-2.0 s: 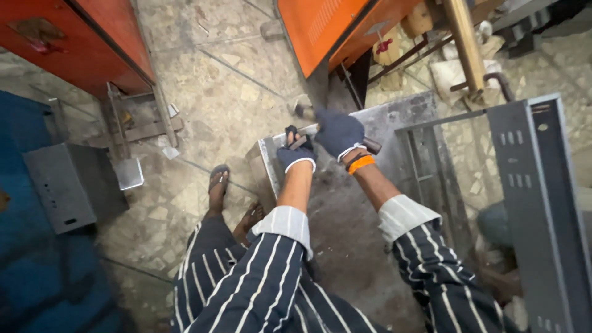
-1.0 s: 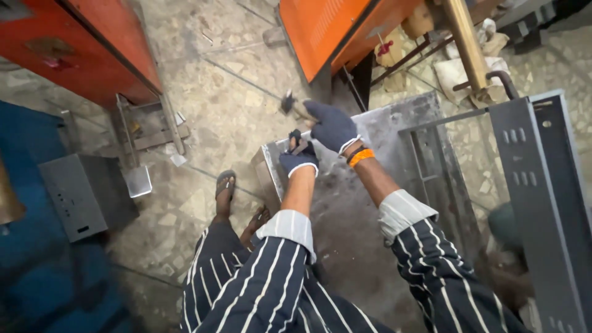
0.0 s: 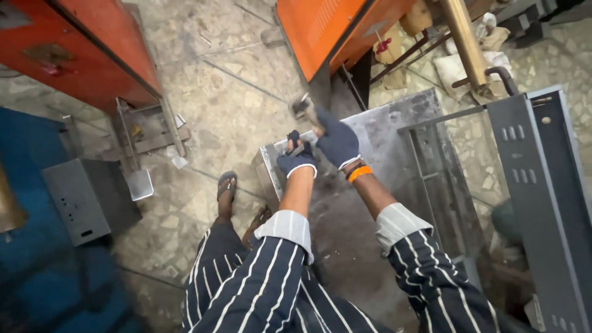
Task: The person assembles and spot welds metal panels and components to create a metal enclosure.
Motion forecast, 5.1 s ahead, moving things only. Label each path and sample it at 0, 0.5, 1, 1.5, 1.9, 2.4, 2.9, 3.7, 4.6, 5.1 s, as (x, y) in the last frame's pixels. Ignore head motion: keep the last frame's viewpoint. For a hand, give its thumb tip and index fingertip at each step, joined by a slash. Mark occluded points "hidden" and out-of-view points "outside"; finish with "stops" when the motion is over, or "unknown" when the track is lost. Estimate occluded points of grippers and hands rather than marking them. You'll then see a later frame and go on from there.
hammer with wooden handle: (320, 128) (324, 134) (336, 141) (321, 145) (317, 136) (322, 115) (319, 106) (307, 188) (315, 181) (315, 181)
small flat metal strip: (297, 151) (297, 153) (292, 152) (277, 179) (257, 208) (194, 238) (200, 241) (168, 313) (43, 332) outside
left hand: (282, 150)/(287, 138) (280, 151)/(288, 139) (272, 148)/(284, 141) (267, 156)/(282, 159) (246, 182)/(271, 187) (168, 218)/(201, 213) (174, 220)/(206, 203) (138, 296)/(166, 269) outside outside
right hand: (316, 133)/(314, 113) (316, 136)/(320, 125) (333, 152)/(337, 132) (309, 167)/(315, 157) (297, 172)/(313, 160) (302, 147)/(312, 143) (296, 148)/(304, 127) (269, 227)/(272, 211) outside/(72, 329) outside

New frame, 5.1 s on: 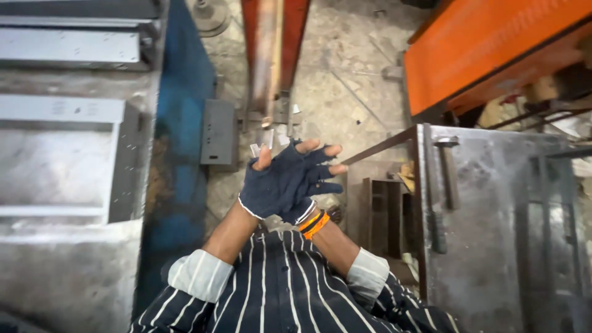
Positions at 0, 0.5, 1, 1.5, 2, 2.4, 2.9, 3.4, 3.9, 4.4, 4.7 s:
small flat metal strip: (255, 151) (252, 173) (328, 194) (395, 193) (498, 199) (506, 218) (418, 236) (377, 230) hidden hidden hidden
light grey vented metal enclosure frame: (51, 159) (51, 159) (67, 167) (285, 197) (446, 237) (473, 249) (427, 237) (410, 233) (446, 257) (456, 262) (452, 262)
left hand: (262, 149)/(321, 143) (165, 119)/(175, 120) (162, 170)/(156, 166) (390, 214)/(384, 202) (423, 232)/(419, 224) (457, 235)/(462, 209) (419, 217)/(411, 226) (388, 218)/(385, 225) (414, 200)/(419, 167) (429, 206)/(435, 175) (430, 210)/(437, 179)
right hand: (255, 172)/(253, 165) (254, 179)/(250, 182) (323, 196)/(317, 202) (390, 186)/(371, 187) (485, 202)/(489, 191) (500, 221)/(499, 219) (423, 237)/(433, 229) (430, 209)/(415, 211) (473, 236)/(456, 240) (477, 247)/(486, 228) (473, 247)/(472, 230)

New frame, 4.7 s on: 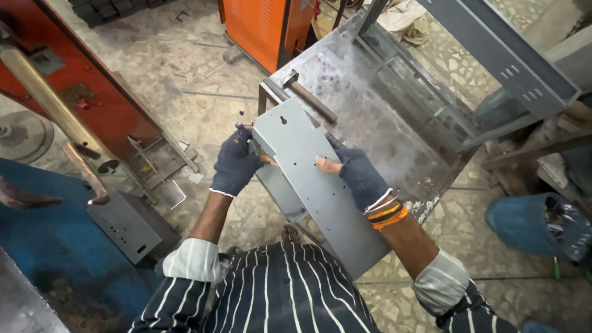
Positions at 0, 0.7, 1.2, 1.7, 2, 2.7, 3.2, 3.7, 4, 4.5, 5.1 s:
small flat metal strip: hidden hidden (241, 177) (241, 163) (237, 158) (207, 173) (167, 214) hidden hidden hidden hidden
light grey vented metal enclosure frame: (313, 188) (321, 199) (322, 206) (322, 203) (322, 202) (298, 209) (263, 228) (230, 247) (179, 253) (158, 259) (151, 247)
left hand: (278, 160)/(262, 133) (275, 169)/(256, 135) (243, 183)/(241, 174) (238, 166)/(235, 164) (233, 163)/(234, 160) (212, 172)/(207, 162) (172, 215)/(171, 201) (128, 248)/(121, 234) (60, 260)/(46, 257) (40, 253)/(21, 251) (32, 221)/(39, 212)
right hand: (318, 163)/(316, 147) (320, 177)/(318, 174) (320, 182)/(318, 172) (320, 178)/(316, 173) (317, 177)/(317, 176) (288, 189)/(289, 190) (247, 215)/(255, 213) (205, 241)/(217, 234) (150, 248)/(174, 234) (130, 251)/(145, 240) (125, 229)/(139, 223)

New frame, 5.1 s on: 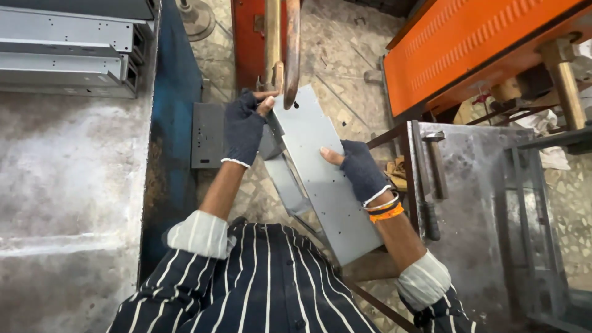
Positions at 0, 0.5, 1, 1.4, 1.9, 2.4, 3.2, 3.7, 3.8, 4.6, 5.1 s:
light grey vented metal enclosure frame: (319, 178) (314, 174) (317, 165) (315, 161) (311, 166) (313, 165) (315, 172) (318, 175) stops
left hand: (273, 98)/(276, 94) (275, 94)/(282, 90) (275, 99)/(273, 81) (293, 121)/(271, 86) (279, 116)/(267, 92) (279, 106)/(264, 89) (287, 119)/(269, 99) (279, 120)/(271, 101) (277, 121)/(271, 103) (286, 129)/(276, 101) (286, 129)/(274, 103)
right hand: (323, 151)/(321, 154) (319, 151)/(323, 155) (323, 141)/(332, 142) (320, 135)/(325, 126) (288, 164)/(314, 101) (288, 156)/(304, 103) (295, 165)/(306, 108) (296, 166)/(312, 112) (294, 163)/(311, 112) (296, 171)/(309, 116) (297, 169)/(309, 114)

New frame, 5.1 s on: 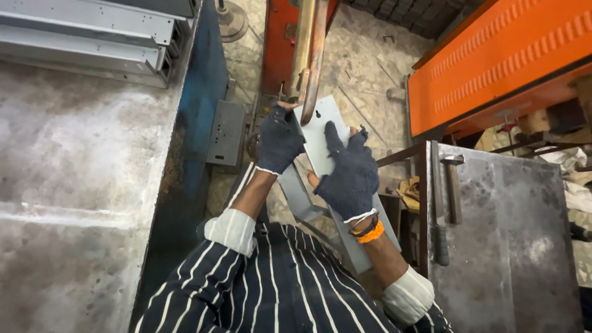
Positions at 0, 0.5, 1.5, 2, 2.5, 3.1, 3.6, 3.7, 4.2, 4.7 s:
light grey vented metal enclosure frame: (333, 185) (333, 185) (329, 176) (327, 175) (343, 171) (356, 162) (358, 162) (355, 163) (339, 185) (324, 192)
left hand: (305, 136)/(297, 109) (307, 133)/(296, 107) (298, 116)/(292, 93) (305, 126)/(289, 97) (308, 138)/(291, 104) (318, 145)/(291, 119) (319, 152)/(291, 123) (319, 149)/(288, 123) (311, 145)/(298, 113) (308, 150)/(307, 114)
right hand: (312, 176)/(331, 123) (310, 175)/(331, 125) (303, 161)/(344, 106) (303, 167)/(337, 108) (321, 164)/(346, 103) (335, 168)/(337, 115) (336, 169)/(337, 120) (334, 169)/(336, 120) (317, 180)/(335, 130) (304, 184)/(350, 133)

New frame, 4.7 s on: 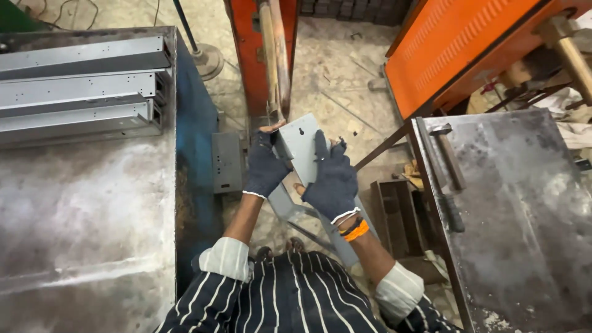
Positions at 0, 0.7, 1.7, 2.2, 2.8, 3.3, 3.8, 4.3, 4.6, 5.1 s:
hammer with wooden handle: (449, 155) (449, 155) (449, 155) (449, 155) (449, 155) (449, 155) (449, 155) (451, 150) (508, 162) (524, 167)
small flat metal strip: hidden hidden (287, 159) (333, 175) (321, 188) (365, 161) (369, 152) (381, 134) (386, 134) (394, 129)
light grey vented metal enclosure frame: (316, 190) (311, 200) (345, 204) (384, 236) (415, 251) (389, 216) (370, 188) (373, 175) (385, 179) (393, 178)
left hand: (293, 156)/(283, 124) (292, 161)/(284, 128) (287, 163)/(291, 150) (329, 189)/(336, 174) (319, 197)/(315, 192) (351, 161)/(348, 170) (359, 157)/(355, 163) (372, 138)/(368, 144) (380, 135)/(372, 146) (386, 130)/(378, 141)
right hand: (297, 187)/(324, 130) (286, 186)/(335, 141) (320, 204)/(351, 144) (359, 226)/(406, 176) (394, 236)/(467, 197) (445, 267)/(518, 208) (504, 155)/(497, 152) (459, 157)/(468, 156) (528, 157)/(514, 160) (554, 171)/(540, 161)

